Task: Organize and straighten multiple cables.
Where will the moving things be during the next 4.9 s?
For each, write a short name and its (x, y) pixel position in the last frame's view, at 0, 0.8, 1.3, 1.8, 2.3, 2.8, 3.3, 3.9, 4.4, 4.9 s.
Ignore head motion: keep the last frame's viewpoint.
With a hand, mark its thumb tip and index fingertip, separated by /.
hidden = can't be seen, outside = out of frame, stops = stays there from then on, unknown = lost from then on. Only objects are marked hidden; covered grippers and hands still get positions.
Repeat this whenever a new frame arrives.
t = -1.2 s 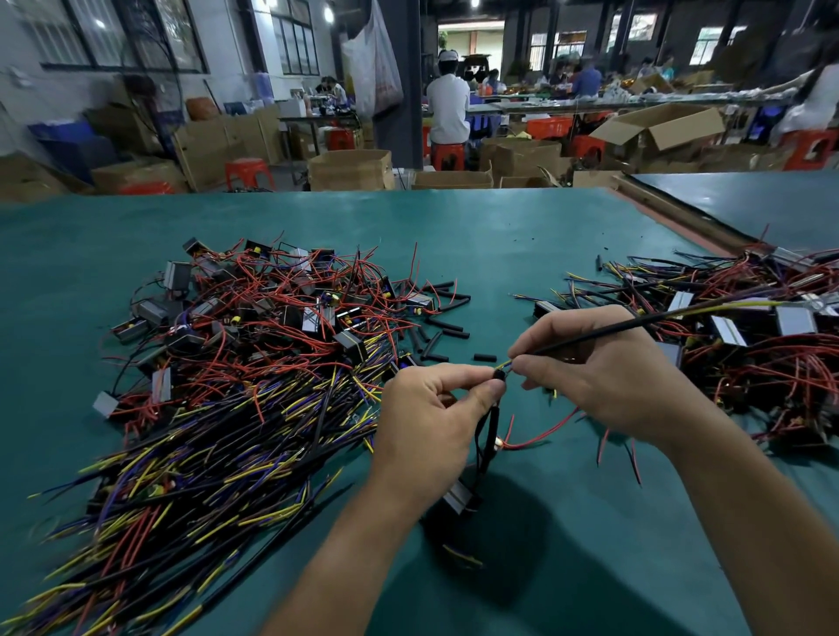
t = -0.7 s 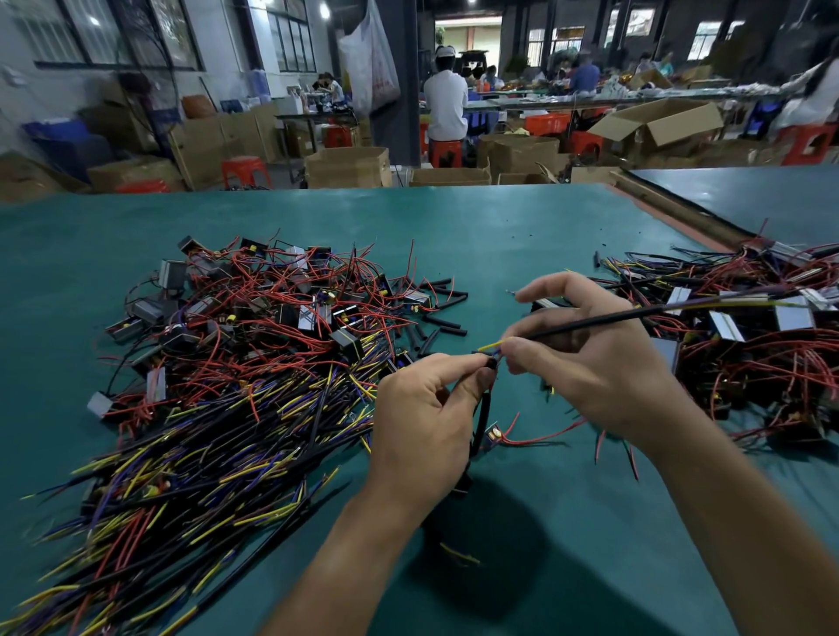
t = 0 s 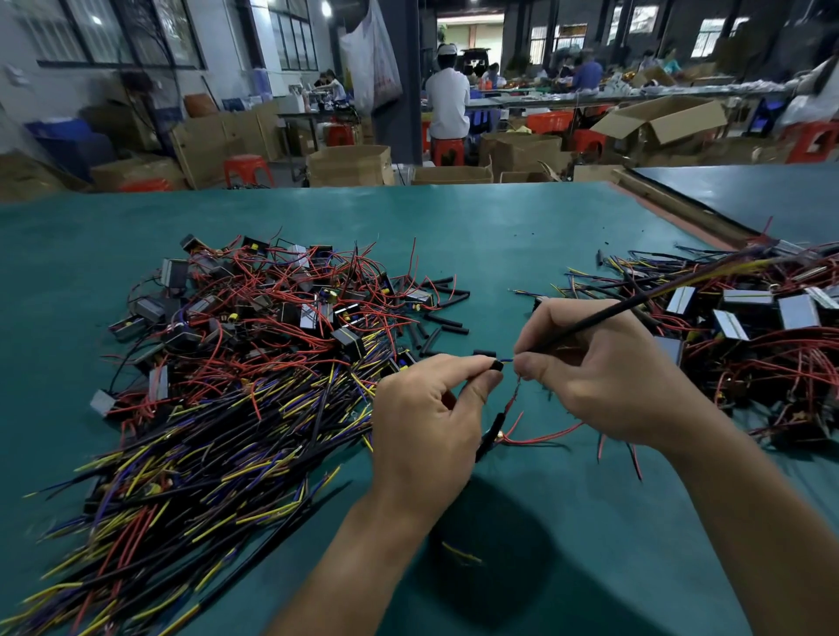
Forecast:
black-sleeved cable harness with small gray module: (503, 370) (515, 387) (504, 371) (494, 358) (456, 388) (455, 393) (459, 390) (462, 393) (473, 398) (485, 398)
left hand: (491, 370)/(497, 359) (501, 378)/(505, 379) (495, 377)/(494, 369) (490, 360)/(497, 352) (454, 341)/(458, 352) (430, 331)/(435, 345) (426, 327)/(434, 356) (440, 335)/(451, 361) (459, 342)/(463, 368) (464, 348)/(479, 360)
right hand: (511, 360)/(521, 362) (508, 368)/(510, 357) (505, 337)/(510, 349) (507, 317)/(504, 320) (465, 419)/(473, 425) (468, 394)/(473, 406) (474, 387)/(479, 401) (475, 375)/(483, 391) (471, 378)/(481, 393) (473, 374)/(476, 372)

